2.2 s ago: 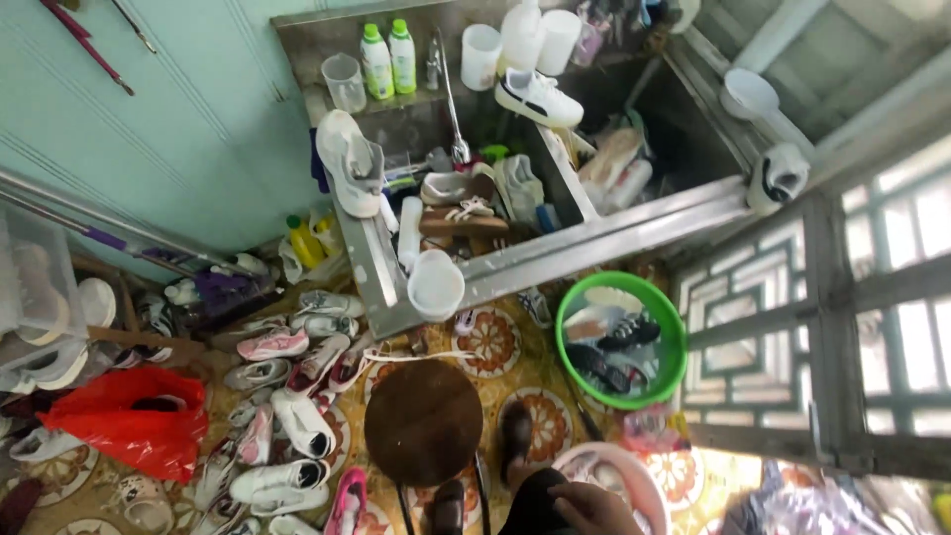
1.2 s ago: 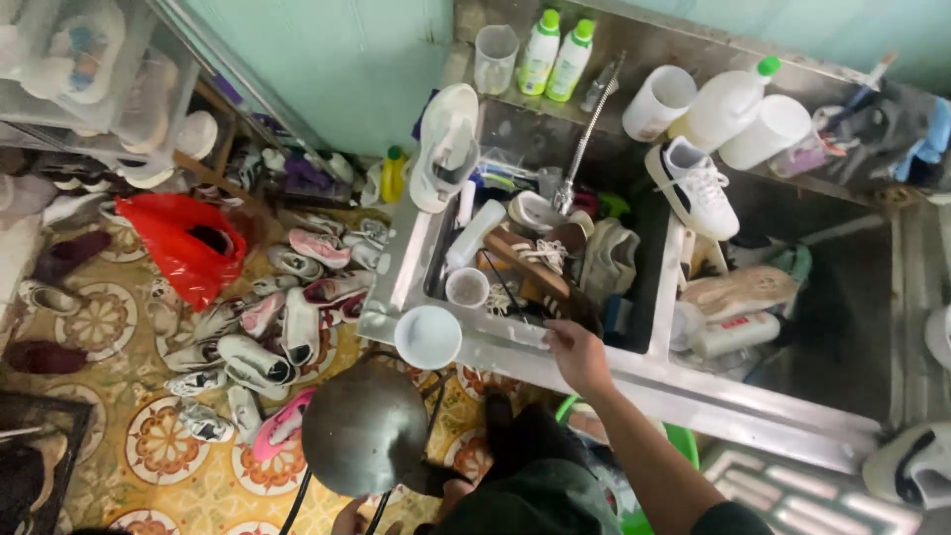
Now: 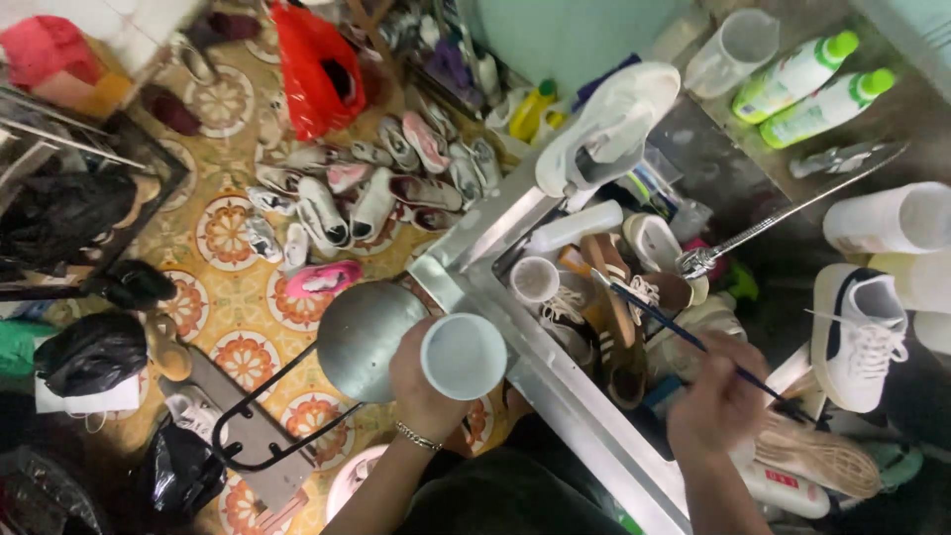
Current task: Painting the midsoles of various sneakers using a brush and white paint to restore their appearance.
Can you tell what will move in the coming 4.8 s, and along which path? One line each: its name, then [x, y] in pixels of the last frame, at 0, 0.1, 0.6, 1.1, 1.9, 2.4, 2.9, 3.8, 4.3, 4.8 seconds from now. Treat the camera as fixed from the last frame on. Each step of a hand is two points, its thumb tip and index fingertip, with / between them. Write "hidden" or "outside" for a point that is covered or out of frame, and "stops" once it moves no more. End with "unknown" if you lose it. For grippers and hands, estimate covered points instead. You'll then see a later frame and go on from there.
white plastic paint cup: [462, 357] [459, 381] [387, 524] outside [404, 523] [428, 510] [426, 505] [426, 511] [423, 526] [424, 503]
thin dark blue paintbrush: [695, 343] [735, 448] outside outside outside outside outside outside outside outside
left hand: [487, 375]/[437, 325] [479, 395]/[436, 340] [415, 512]/[363, 455] outside/[320, 490] [429, 508]/[375, 459] [446, 491]/[394, 448] [450, 488]/[392, 445] [444, 495]/[397, 445] [438, 497]/[402, 454] [442, 495]/[397, 442]
right hand: [711, 353]/[698, 346] [697, 410]/[689, 422] outside outside outside outside outside outside outside outside

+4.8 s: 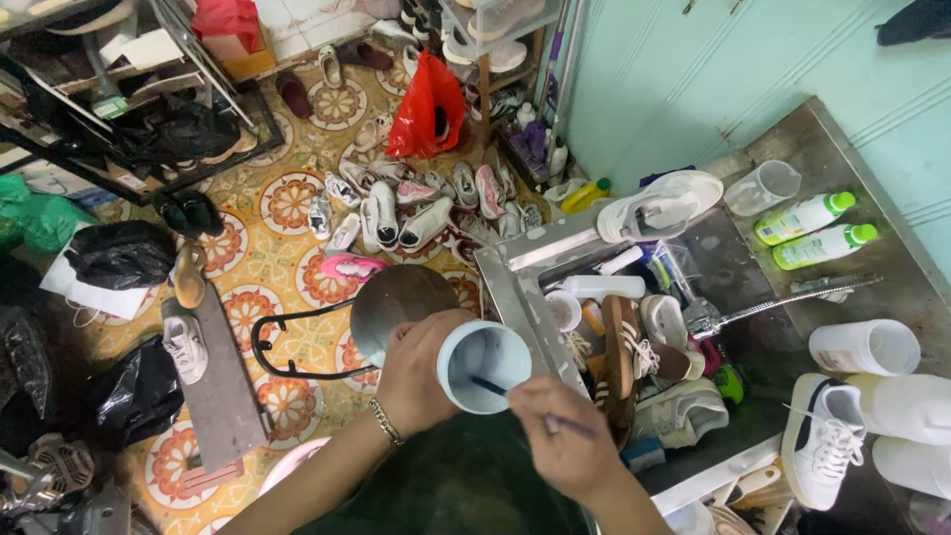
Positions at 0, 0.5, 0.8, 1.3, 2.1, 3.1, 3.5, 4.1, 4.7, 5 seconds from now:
thin dark blue paintbrush: [532, 407] [530, 412] [530, 408] [561, 409] [549, 410] [546, 411] [532, 425] [549, 402] [547, 409] [543, 424]
left hand: [481, 389]/[473, 324] [482, 390]/[478, 326] [479, 385]/[480, 325] [480, 385]/[482, 325] [480, 390]/[476, 324] [499, 393]/[484, 322] [497, 390]/[480, 325] [495, 396]/[483, 328] [498, 389]/[487, 327] [499, 401]/[491, 333]
right hand: [519, 406]/[519, 403] [518, 411]/[518, 404] [521, 410]/[523, 403] [535, 408]/[541, 398] [537, 408]/[538, 409] [525, 426]/[528, 417] [526, 424]/[523, 417] [528, 401]/[529, 397] [525, 407]/[524, 400] [521, 414]/[523, 408]

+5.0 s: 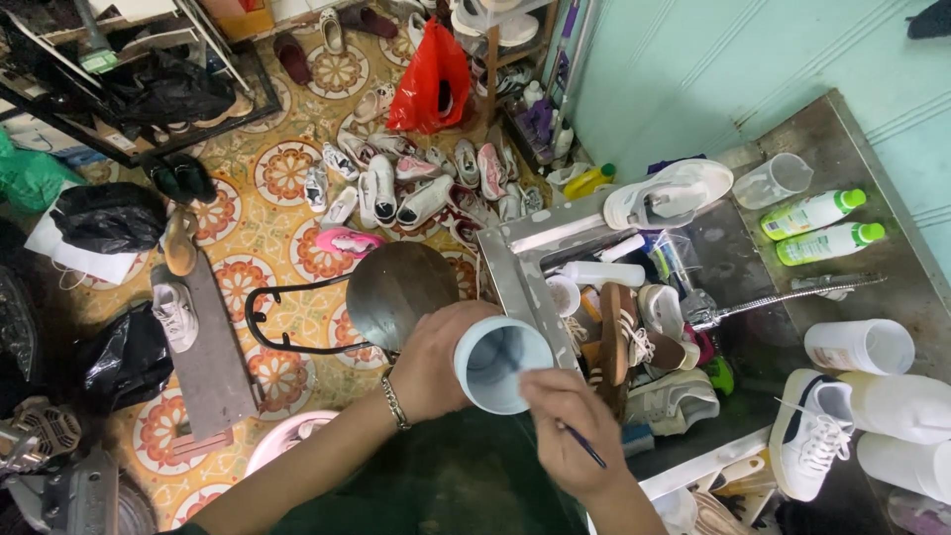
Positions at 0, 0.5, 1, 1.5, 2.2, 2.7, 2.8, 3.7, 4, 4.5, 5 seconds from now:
white plastic paint cup: [502, 364] [499, 367] [496, 370] [492, 364] [492, 366] [490, 358] [489, 358] [482, 343] [484, 352] stops
thin dark blue paintbrush: [551, 410] [554, 396] [557, 380] [550, 393] [554, 395] [546, 392] [553, 388] [535, 376] [534, 390] [554, 393] [531, 405]
left hand: [506, 385]/[501, 316] [505, 389]/[501, 319] [498, 405]/[501, 321] [494, 397]/[495, 316] [481, 388]/[489, 314] [477, 379]/[481, 309] [475, 378]/[480, 307] [476, 357]/[474, 297] [473, 364]/[477, 304] [473, 369]/[478, 306] [476, 373]/[479, 308]
right hand: [530, 399]/[533, 393] [529, 396]/[528, 387] [532, 385]/[532, 382] [536, 389]/[536, 388] [533, 401]/[534, 391] [538, 391]/[539, 387] [531, 389]/[534, 384] [521, 381]/[520, 378] [522, 397]/[517, 386] [536, 388]/[536, 382] [521, 398]/[516, 399]

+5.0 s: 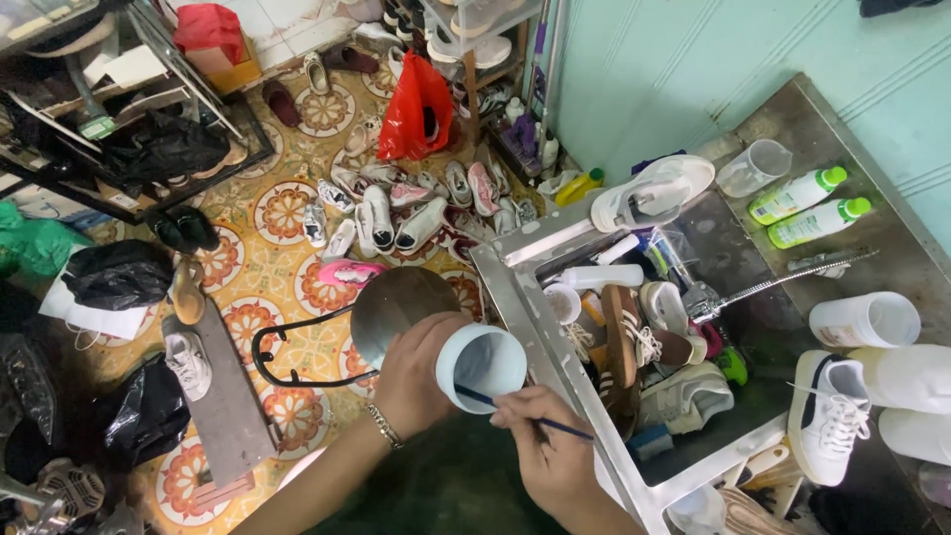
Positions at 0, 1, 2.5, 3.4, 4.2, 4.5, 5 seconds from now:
white plastic paint cup: [480, 369] [485, 375] [485, 379] [492, 381] [489, 383] [494, 382] [497, 382]
thin dark blue paintbrush: [523, 413] [539, 422] [545, 407] [532, 428] [563, 427] [571, 428] [555, 440]
left hand: [473, 389]/[467, 324] [479, 392]/[474, 329] [474, 393]/[472, 329] [482, 399]/[478, 331] [478, 399]/[477, 332] [479, 392]/[482, 332] [480, 389]/[486, 329]
right hand: [513, 407]/[509, 409] [516, 400]/[514, 399] [525, 413]/[524, 404] [516, 424]/[518, 416] [545, 421]/[548, 416] [550, 424]/[551, 420] [558, 431]/[555, 430]

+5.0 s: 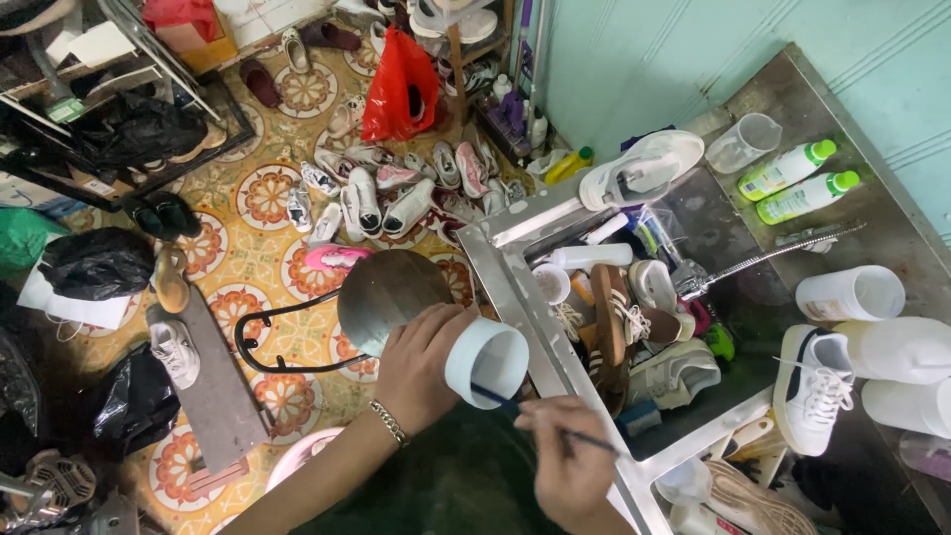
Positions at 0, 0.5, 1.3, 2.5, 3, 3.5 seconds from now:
white plastic paint cup: [486, 363] [480, 353] [477, 330] [484, 302] stops
thin dark blue paintbrush: [544, 419] [527, 399] [601, 422] [523, 321] [500, 297] [480, 276]
left hand: [470, 370]/[474, 309] [474, 370]/[467, 305] [493, 354]/[469, 275] [496, 333]/[479, 271] unknown
right hand: [547, 410]/[544, 409] [516, 394]/[516, 396] [570, 416]/[580, 399] [566, 378]/[598, 348] [778, 385]/[812, 385] [716, 333]/[739, 328]

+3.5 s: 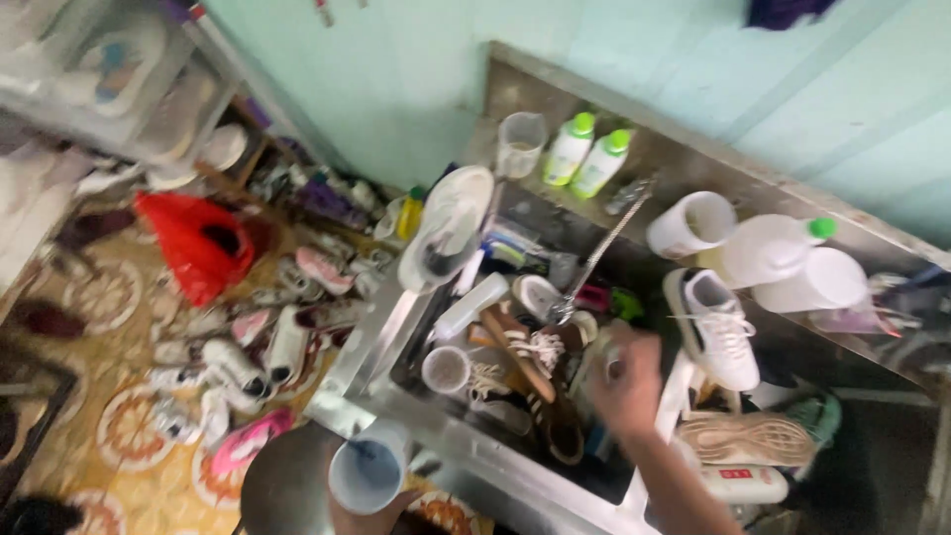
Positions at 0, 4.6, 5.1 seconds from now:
thin dark blue paintbrush: [354, 444] [525, 240] [518, 365]
right hand: [597, 356]/[612, 342] [526, 232]/[532, 250] [577, 313]/[582, 331]

